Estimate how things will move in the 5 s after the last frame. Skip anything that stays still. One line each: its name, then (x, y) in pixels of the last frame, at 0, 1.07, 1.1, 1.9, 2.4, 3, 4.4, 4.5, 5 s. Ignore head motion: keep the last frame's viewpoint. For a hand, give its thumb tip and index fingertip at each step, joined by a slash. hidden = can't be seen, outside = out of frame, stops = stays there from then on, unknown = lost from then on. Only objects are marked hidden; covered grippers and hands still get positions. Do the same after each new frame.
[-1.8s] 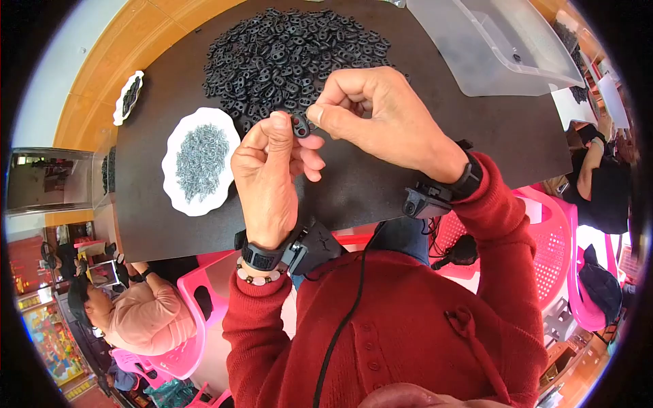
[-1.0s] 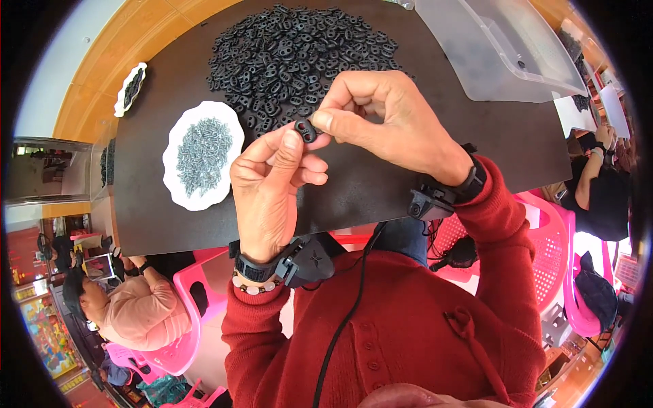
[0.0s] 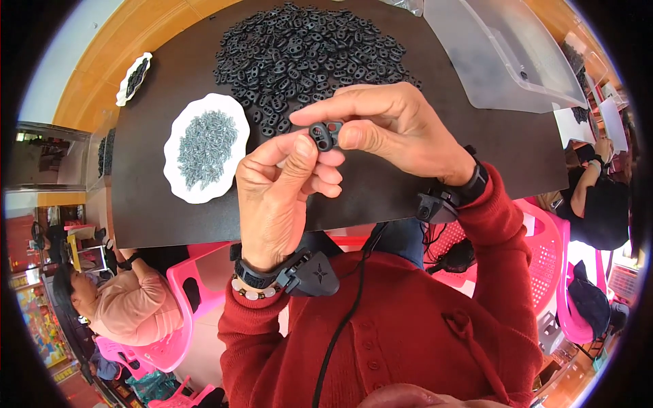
black oval cord-lock shell: (320, 137) (446, 274) (447, 277) (487, 319) (497, 300) (550, 316) hidden hidden hidden
black cord-lock plunger: (335, 134) (451, 273) (452, 276) (490, 317) (516, 317) (552, 314) hidden hidden hidden
left hand: (293, 152)/(314, 143) (435, 277)/(437, 269) (437, 280)/(439, 273) (480, 322)/(481, 315) (492, 304)/(492, 298) (540, 325)/(541, 315) (123, 177)/(149, 157) (122, 175)/(148, 156) (160, 105)/(187, 94)
right hand: (332, 155)/(299, 127) (456, 289)/(437, 272) (457, 292)/(439, 275) (492, 330)/(483, 318) (498, 307)/(494, 301) (555, 325)/(546, 318) outside outside (283, 94)/(286, 89)

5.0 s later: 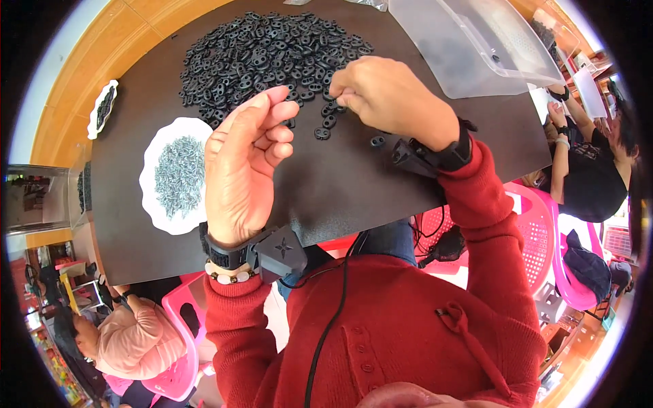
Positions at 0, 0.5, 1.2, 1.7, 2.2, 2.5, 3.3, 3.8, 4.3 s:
black cord-lock plunger: hidden hidden (309, 77) (310, 74) hidden hidden (335, 90) (320, 98) (314, 127)
left hand: (251, 113)/(274, 103) (267, 88)/(281, 81) (290, 86)/(301, 88) (299, 84)/(316, 96) (311, 83)/(316, 87) (320, 86)/(326, 89) (197, 199)/(190, 202) (178, 189)/(179, 198) (252, 147)/(276, 167)
right hand: (344, 107)/(344, 101) (330, 95)/(324, 89) (316, 85)/(309, 77) (314, 82)/(314, 82) (321, 82)/(323, 83) (338, 78)/(336, 80) (341, 102)/(339, 104) (326, 109)/(326, 115) (318, 137)/(317, 143)

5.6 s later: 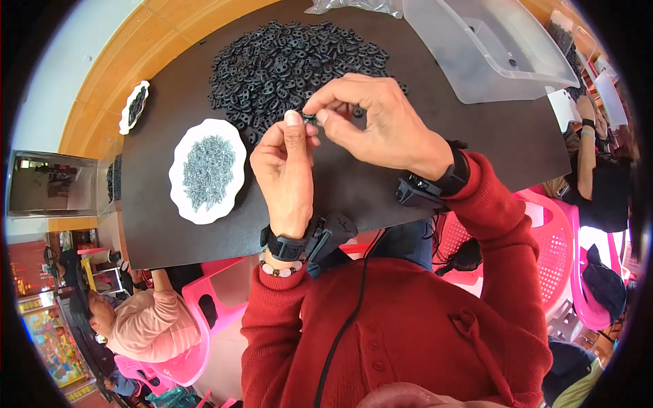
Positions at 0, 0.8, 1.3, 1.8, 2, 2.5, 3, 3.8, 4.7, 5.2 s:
small metal spring: (305, 118) hidden hidden (321, 107) (319, 108) (321, 112) (316, 113) (316, 112) (313, 108) (320, 79)
left hand: (288, 126)/(311, 145) (301, 133)/(306, 135) (307, 121)/(307, 128) (312, 124)/(316, 128) (305, 121)/(325, 130) (312, 127)/(316, 128) (296, 128)/(311, 122) (276, 155)/(280, 156) (229, 152)/(241, 150) (307, 98)/(317, 103)
right hand: (323, 126)/(309, 119) (316, 127)/(312, 125) (321, 115)/(319, 113) (332, 116)/(331, 110) (335, 115)/(331, 111) (330, 118)/(329, 113) (328, 118)/(325, 106) (328, 117)/(328, 112) (324, 114)/(325, 111) (332, 92)/(335, 85)

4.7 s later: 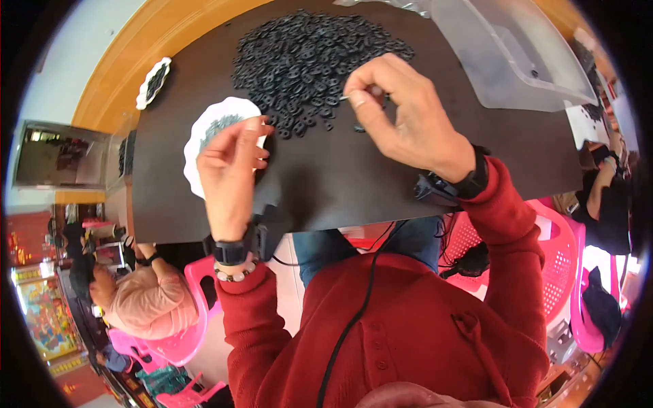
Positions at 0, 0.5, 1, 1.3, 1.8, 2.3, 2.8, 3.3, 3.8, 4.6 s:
black cord-lock plunger: hidden hidden (371, 44) (362, 49) (362, 55) (360, 60) (362, 58) (362, 65) (371, 52) (401, 37)
small metal spring: (344, 98) (352, 69) (359, 47) (355, 58) (357, 61) (357, 63) (356, 65) (361, 62) (365, 58) (393, 41)
left hand: (250, 136)/(262, 134) (339, 87)/(347, 93) (341, 55)/(349, 58) (341, 65)/(347, 67) (347, 70)/(351, 70) (350, 76)/(353, 78) (335, 68)/(351, 76) (349, 79)/(354, 79) (349, 74)/(359, 77) (379, 113)/(369, 101)
right hand: (355, 105)/(356, 102) (365, 84)/(369, 77) (376, 47)/(367, 39) (367, 55)/(363, 52) (367, 63)/(363, 60) (367, 69)/(363, 63) (368, 65)/(362, 64) (368, 74)/(364, 71) (376, 64)/(372, 62) (408, 46)/(400, 44)

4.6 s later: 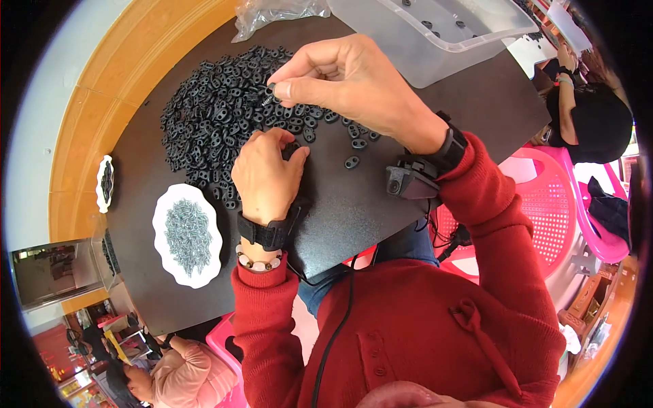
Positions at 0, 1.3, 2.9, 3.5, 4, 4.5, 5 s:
black cord-lock plunger: (272, 92) (256, 97) (256, 107) (262, 123) (263, 125) (263, 127) (259, 133)
small metal spring: (266, 102) (251, 107) hidden hidden hidden hidden hidden
left hand: (299, 165)/(285, 155) (232, 145)/(250, 122) (233, 149)/(241, 133) (244, 150)/(248, 140) (246, 148)/(257, 141) (239, 149)/(252, 144) (230, 151)/(247, 143)
right hand: (283, 102)/(277, 98) (266, 106)/(260, 101) (265, 116)/(262, 112) (260, 145)/(234, 127) (256, 149)/(235, 134) (258, 144)/(237, 136) (251, 153)/(232, 138)

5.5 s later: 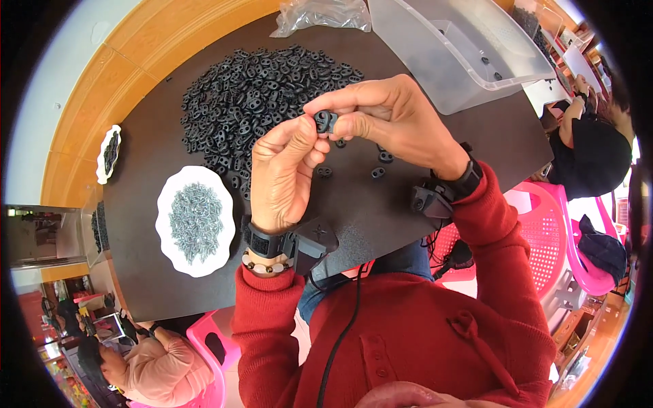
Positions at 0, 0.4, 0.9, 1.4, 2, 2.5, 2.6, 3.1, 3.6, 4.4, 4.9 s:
black cord-lock plunger: (334, 122) (332, 124) (327, 118) (322, 112) hidden hidden hidden hidden hidden hidden hidden
black oval cord-lock shell: (322, 122) (322, 126) (322, 125) (314, 115) (467, 31) hidden hidden hidden hidden hidden hidden
left hand: (298, 135)/(312, 129) (300, 134)/(313, 130) (303, 136)/(312, 129) (288, 127)/(304, 126) (263, 118)/(284, 111) (278, 122)/(294, 114) (278, 122)/(295, 114) (288, 123)/(299, 114) (309, 133)/(314, 121) (300, 126)/(312, 123) (305, 126)/(318, 123)
right hand: (329, 136)/(311, 122) (326, 139)/(310, 122) (328, 134)/(311, 125) (320, 135)/(302, 114) (466, 33)/(466, 18) (369, 97)/(366, 89) (379, 110)/(373, 105) (363, 126)/(358, 120) (335, 126)/(337, 132) (337, 128)/(328, 119) (331, 131)/(322, 111)

